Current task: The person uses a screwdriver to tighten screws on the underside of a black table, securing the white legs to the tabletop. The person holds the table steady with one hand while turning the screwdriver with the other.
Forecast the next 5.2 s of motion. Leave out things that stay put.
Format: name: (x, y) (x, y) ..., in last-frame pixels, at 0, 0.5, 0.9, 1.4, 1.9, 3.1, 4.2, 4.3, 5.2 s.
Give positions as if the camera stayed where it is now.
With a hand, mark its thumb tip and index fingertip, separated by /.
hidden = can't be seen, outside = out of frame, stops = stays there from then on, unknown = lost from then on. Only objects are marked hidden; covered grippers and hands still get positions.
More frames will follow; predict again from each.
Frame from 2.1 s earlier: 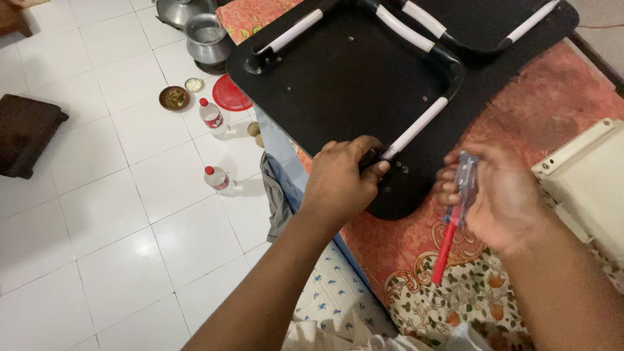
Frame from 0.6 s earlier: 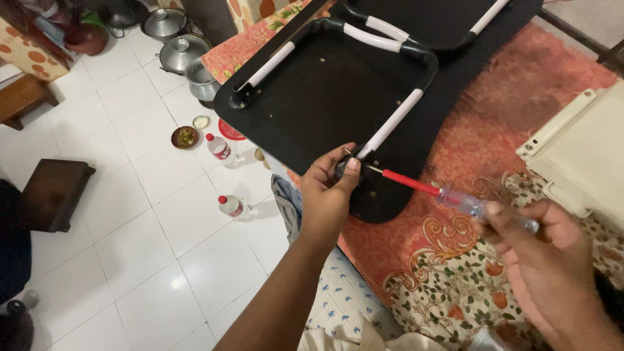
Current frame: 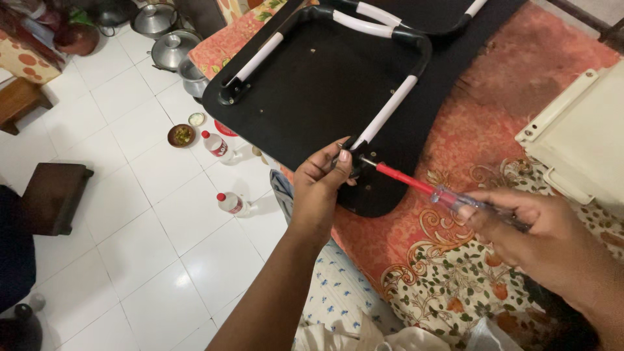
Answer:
left hand: (348, 152)/(357, 140) (350, 153)/(359, 141) (351, 154)/(358, 141) (355, 157)/(361, 142) (346, 151)/(351, 148) (349, 152)/(350, 147) (351, 154)/(352, 150) stops
right hand: (466, 217)/(465, 210) (454, 218)/(478, 176) (475, 217)/(479, 200) (459, 223)/(477, 196) (458, 215)/(472, 205) (451, 224)/(476, 208) (457, 227)/(481, 207) (444, 228)/(468, 205) (464, 223)/(469, 215)

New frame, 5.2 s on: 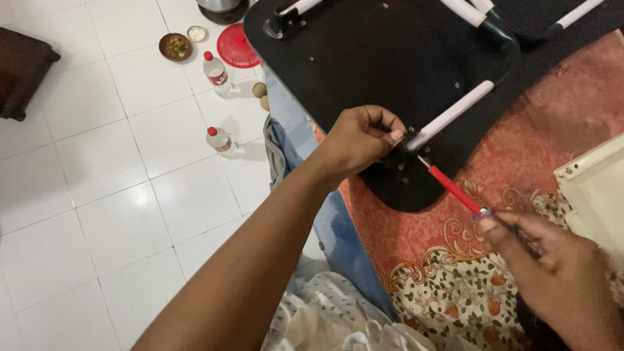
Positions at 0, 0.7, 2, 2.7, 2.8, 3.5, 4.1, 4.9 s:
red screwdriver with clear handle: (476, 209) (482, 217) (490, 204) (488, 213) (484, 216) (485, 219) (491, 211) (488, 208)
right hand: (492, 235)/(493, 228) (502, 226)/(493, 245) (518, 217)/(519, 236) (496, 232)/(488, 230) (495, 232)/(493, 225) (496, 238)/(489, 233) (506, 218)/(497, 242) (508, 223)/(504, 219)

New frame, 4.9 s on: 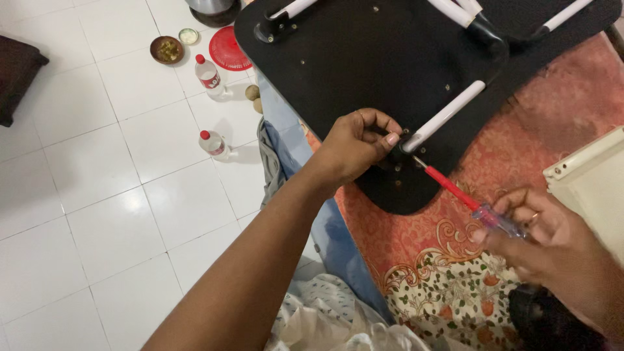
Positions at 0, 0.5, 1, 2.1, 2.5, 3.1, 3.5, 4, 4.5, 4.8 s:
right hand: (498, 224)/(495, 219) (483, 238)/(476, 238) (480, 233)/(490, 224) (489, 219)/(482, 235) (481, 229)/(487, 217) (482, 235)/(497, 225) (493, 236)/(495, 231) (504, 216)/(476, 237) (487, 239)/(512, 229) (497, 231)/(483, 238)

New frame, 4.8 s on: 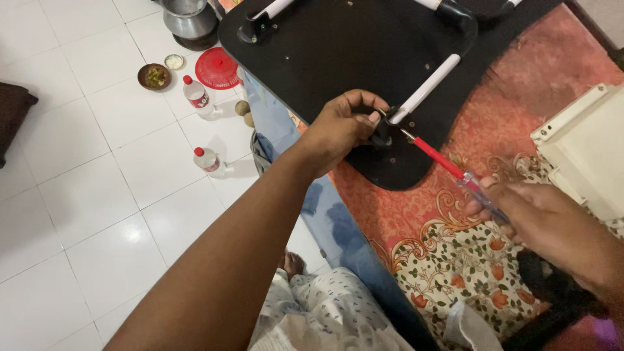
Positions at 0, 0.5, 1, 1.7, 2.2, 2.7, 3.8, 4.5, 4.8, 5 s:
right hand: (492, 187)/(480, 199) (491, 186)/(498, 182) (488, 190)/(496, 182) (474, 205)/(494, 180) (465, 208)/(496, 191) (457, 203)/(488, 176) (462, 199)/(491, 179) (465, 192)/(482, 183) (448, 195)/(497, 160) (461, 192)/(484, 200)

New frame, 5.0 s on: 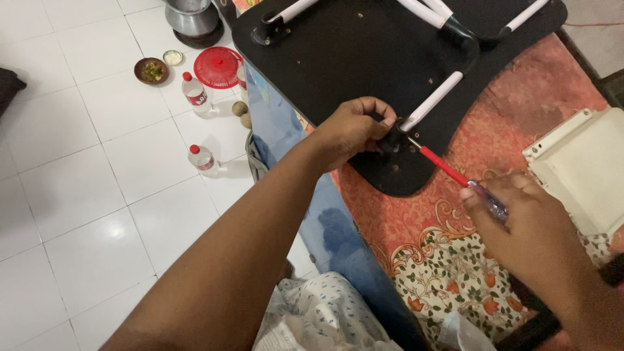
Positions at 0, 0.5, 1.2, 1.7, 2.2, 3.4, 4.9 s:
red screwdriver with clear handle: (466, 183) (501, 169) (442, 132) (443, 134) (445, 134) stops
right hand: (465, 199)/(486, 208) (464, 187)/(475, 195) (406, 123)/(411, 139) (411, 125)/(416, 138) (409, 125)/(415, 138) (407, 127)/(418, 139) (410, 132)/(421, 143)

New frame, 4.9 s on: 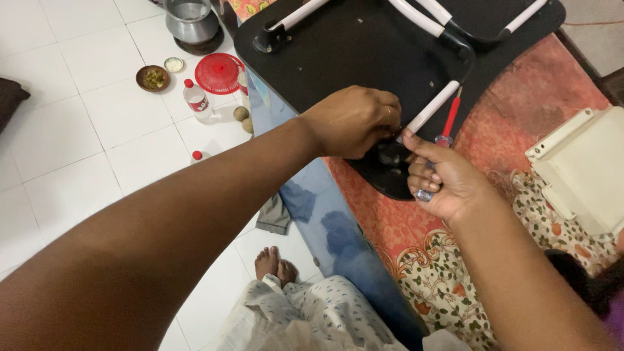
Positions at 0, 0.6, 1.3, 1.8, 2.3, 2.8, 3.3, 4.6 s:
red screwdriver with clear handle: (445, 139) (450, 147) (450, 140) (434, 128) (448, 133) (427, 130) (459, 179) (454, 191)
left hand: (388, 135)/(390, 132) (386, 135)/(390, 129) (386, 137)/(392, 130) (385, 138)/(390, 126) (388, 140)/(395, 128) (376, 140)/(381, 134) (389, 141)/(393, 129) (396, 152)/(388, 127)
right hand: (409, 134)/(419, 145) (414, 148)/(420, 148) (405, 155)/(412, 150) (403, 152)/(412, 126) (421, 157)/(428, 138) (393, 142)/(407, 149) (466, 196)/(464, 178) (460, 211)/(459, 204)

